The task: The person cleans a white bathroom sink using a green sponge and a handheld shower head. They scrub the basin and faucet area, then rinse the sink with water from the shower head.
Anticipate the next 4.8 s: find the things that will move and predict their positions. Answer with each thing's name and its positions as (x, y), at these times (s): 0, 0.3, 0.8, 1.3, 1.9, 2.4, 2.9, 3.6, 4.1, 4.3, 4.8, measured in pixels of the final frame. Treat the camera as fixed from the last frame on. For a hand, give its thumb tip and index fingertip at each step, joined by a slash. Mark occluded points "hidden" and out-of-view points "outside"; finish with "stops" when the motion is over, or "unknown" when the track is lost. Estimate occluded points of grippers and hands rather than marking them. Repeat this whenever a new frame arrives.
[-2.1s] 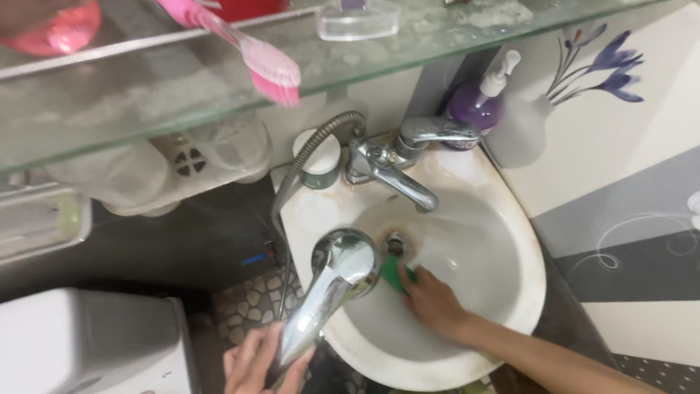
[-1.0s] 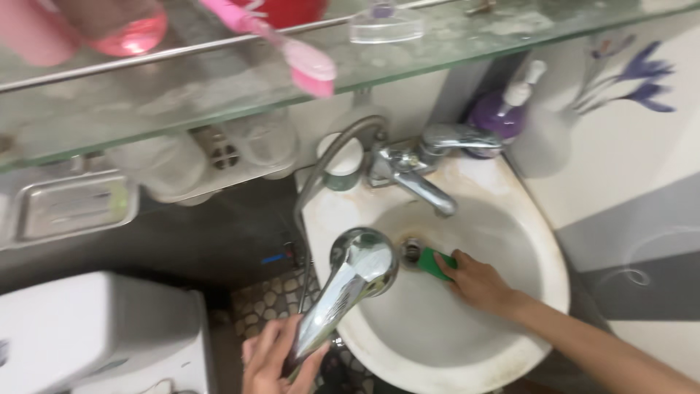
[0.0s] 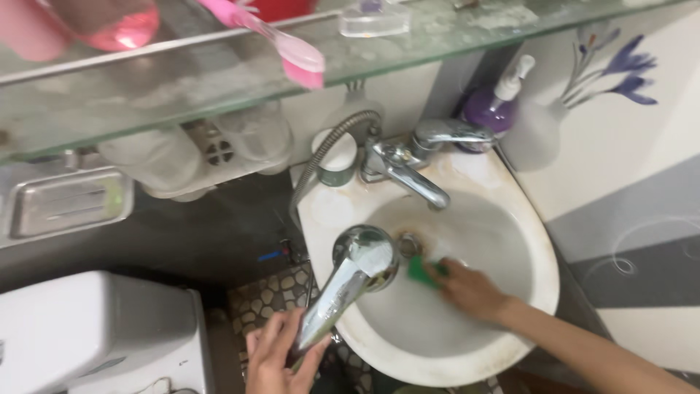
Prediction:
green scrub brush: (425, 271) (429, 251) (441, 234) (429, 235) (411, 290) (402, 234) (421, 229) (400, 280) (446, 256) (469, 201) (434, 189)
right hand: (431, 292)/(415, 261) (444, 272)/(432, 246) (457, 254)/(447, 229) (452, 251)/(434, 227) (433, 305)/(412, 282) (379, 246)/(380, 250) (396, 228)/(419, 233) (446, 286)/(438, 256) (456, 270)/(456, 268) (482, 223)/(477, 191) (447, 216)/(433, 172)

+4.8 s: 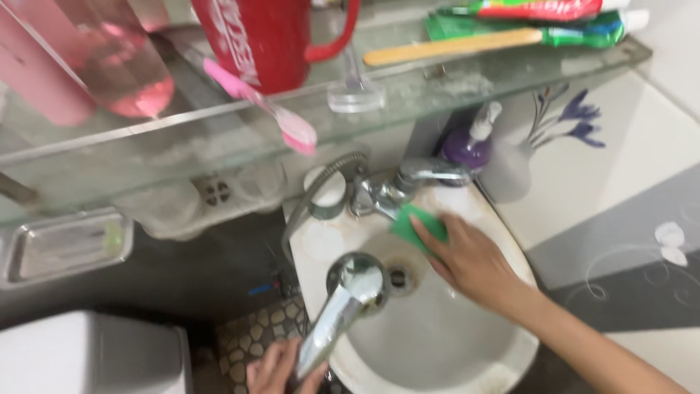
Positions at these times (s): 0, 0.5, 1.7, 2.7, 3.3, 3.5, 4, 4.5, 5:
green scrub brush: (418, 227) (379, 217) (406, 261) (430, 224) (485, 215) (494, 230) (426, 286) (388, 239) (340, 259)
chrome handheld shower head: (340, 308) (347, 322) (333, 326) (327, 328) (343, 324) (349, 326) (334, 342) (308, 355) (294, 359)
chrome swivel faucet spout: (390, 207) (390, 207) (390, 207) (390, 207) (390, 207) (390, 207) (390, 207) (415, 224) (414, 225)
left hand: (322, 371)/(298, 345) (326, 379)/(304, 350) (313, 373)/(287, 360) (314, 382)/(294, 358) (323, 363)/(298, 354) (304, 358)/(301, 344) (296, 387)/(290, 373) outside/(265, 390) outside
right hand: (431, 251)/(416, 212) (411, 236)/(381, 210) (417, 267)/(410, 248) (430, 241)/(432, 213) (493, 240)/(493, 212) (496, 252)/(493, 223) (425, 309)/(434, 260) (394, 266)/(389, 230) (350, 284)/(331, 246)

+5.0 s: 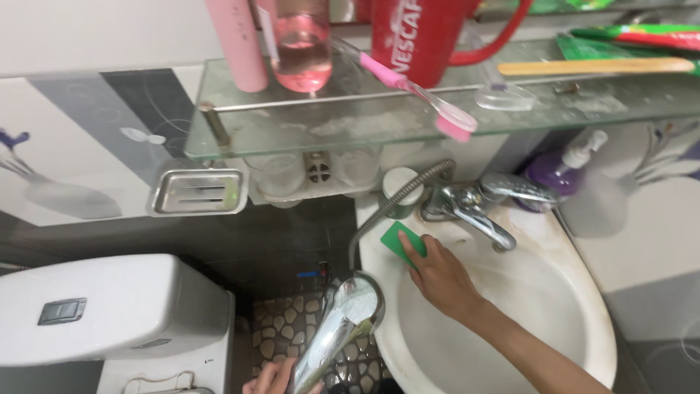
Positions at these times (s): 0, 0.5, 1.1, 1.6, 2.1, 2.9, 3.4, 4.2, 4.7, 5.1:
green scrub brush: (404, 243) (394, 223) (432, 229) (425, 227) (447, 232) (450, 336) (452, 260) (483, 278) (451, 302) (460, 288)
chrome handheld shower head: (337, 329) (341, 330) (346, 323) (350, 315) (342, 313) (341, 317) (327, 316) (351, 316) (387, 308) (414, 298)
left hand: (320, 375)/(296, 352) (319, 378)/(297, 352) (324, 375)/(302, 344) (326, 368)/(310, 337) (317, 354)/(304, 337) (318, 364)/(299, 339) (319, 358)/(301, 335) (327, 350)/(311, 331) (357, 350)/(341, 321) (385, 342)/(375, 307)
right hand: (409, 269)/(398, 229) (404, 240)/(391, 217) (439, 252)/(429, 219) (419, 256)/(421, 223) (452, 249)/(456, 232) (464, 347)/(467, 334) (443, 247)/(436, 263) (495, 310)/(496, 287) (473, 317)/(475, 307) (469, 310)/(472, 298)

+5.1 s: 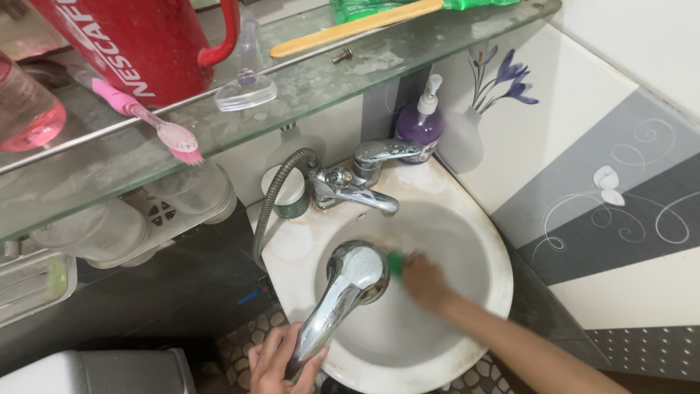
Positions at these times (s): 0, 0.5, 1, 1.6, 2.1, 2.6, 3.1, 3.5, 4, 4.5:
green scrub brush: (396, 264) (408, 278) (410, 283) (405, 284) (407, 281) (405, 281) (417, 269) (415, 269) (396, 294) (405, 274)
chrome handheld shower head: (339, 299) (354, 297) (356, 297) (354, 302) (388, 273) (390, 274) (392, 271) (404, 264) (389, 277) (342, 307)
left hand: (321, 354)/(303, 324) (336, 352)/(318, 320) (341, 351)/(323, 318) (342, 352)/(323, 319) (373, 308)/(361, 280) (375, 307)/(364, 279) (376, 307)/(365, 279) (390, 293)/(379, 275) (375, 308)/(363, 287) (331, 347)/(319, 320)
right hand: (408, 282)/(409, 269) (419, 290)/(420, 268) (416, 296)/(421, 281) (414, 300)/(417, 273) (417, 299)/(414, 266) (416, 298)/(415, 275) (421, 280)/(426, 271) (425, 284)/(428, 259) (417, 299)/(412, 274) (413, 288)/(409, 265)

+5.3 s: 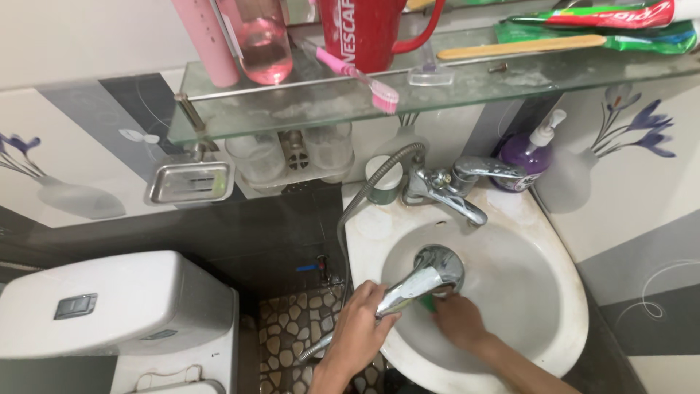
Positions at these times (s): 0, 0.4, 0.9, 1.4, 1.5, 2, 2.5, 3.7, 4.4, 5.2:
green scrub brush: (430, 303) (424, 294) (435, 295) (462, 270) (443, 298) (442, 282) (433, 293) (523, 211) (530, 212) (538, 209)
chrome handheld shower head: (416, 283) (400, 280) (390, 274) (385, 273) (388, 272) (399, 266) (423, 267) (407, 275) (428, 279) (450, 273)
left hand: (396, 315)/(391, 291) (380, 315)/(369, 288) (369, 314)/(357, 286) (367, 312)/(352, 286) (369, 310)/(353, 284) (381, 303)/(368, 277) (403, 303)/(392, 278) (384, 314)/(374, 287) (403, 316)/(392, 289) (424, 307)/(413, 279)
right hand: (457, 300)/(460, 295) (434, 299)/(437, 289) (463, 304)/(457, 288) (479, 291)/(471, 267) (459, 310)/(454, 285) (451, 302)/(450, 279) (446, 313)/(444, 292) (514, 227)/(520, 201) (521, 226)/(533, 201) (535, 231)/(552, 206)

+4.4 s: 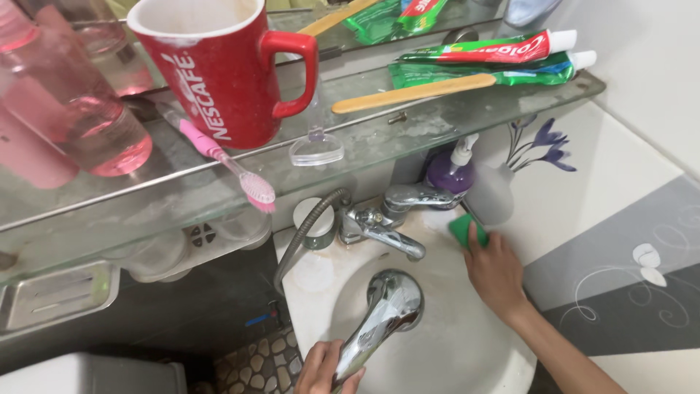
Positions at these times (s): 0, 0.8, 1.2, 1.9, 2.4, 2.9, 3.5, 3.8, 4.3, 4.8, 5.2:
green scrub brush: (467, 231) (473, 226) (470, 230) (472, 274) (459, 287) (451, 287) (472, 269) (477, 227) (485, 230) (484, 224) (443, 236)
chrome handheld shower head: (377, 321) (397, 314) (422, 298) (413, 301) (399, 331) (396, 341) (372, 350) (372, 347) (385, 346) (380, 340) (372, 342)
left hand: (356, 369)/(341, 340) (374, 360)/(360, 328) (399, 339)/(388, 308) (389, 338)/(381, 312) (377, 372)/(365, 338) (373, 384)/(361, 351) (352, 393)/(340, 359) (353, 390)/(343, 355) (366, 387)/(355, 350) (362, 380)/(349, 346) (354, 381)/(341, 349)
right hand: (461, 246)/(468, 219) (474, 248)/(485, 222) (468, 252)/(475, 223) (466, 290)/(465, 255) (460, 306)/(460, 274) (450, 304)/(454, 272) (471, 289)/(481, 254) (470, 249)/(480, 223) (471, 250)/(480, 224) (475, 245)/(483, 218) (447, 258)/(451, 230)

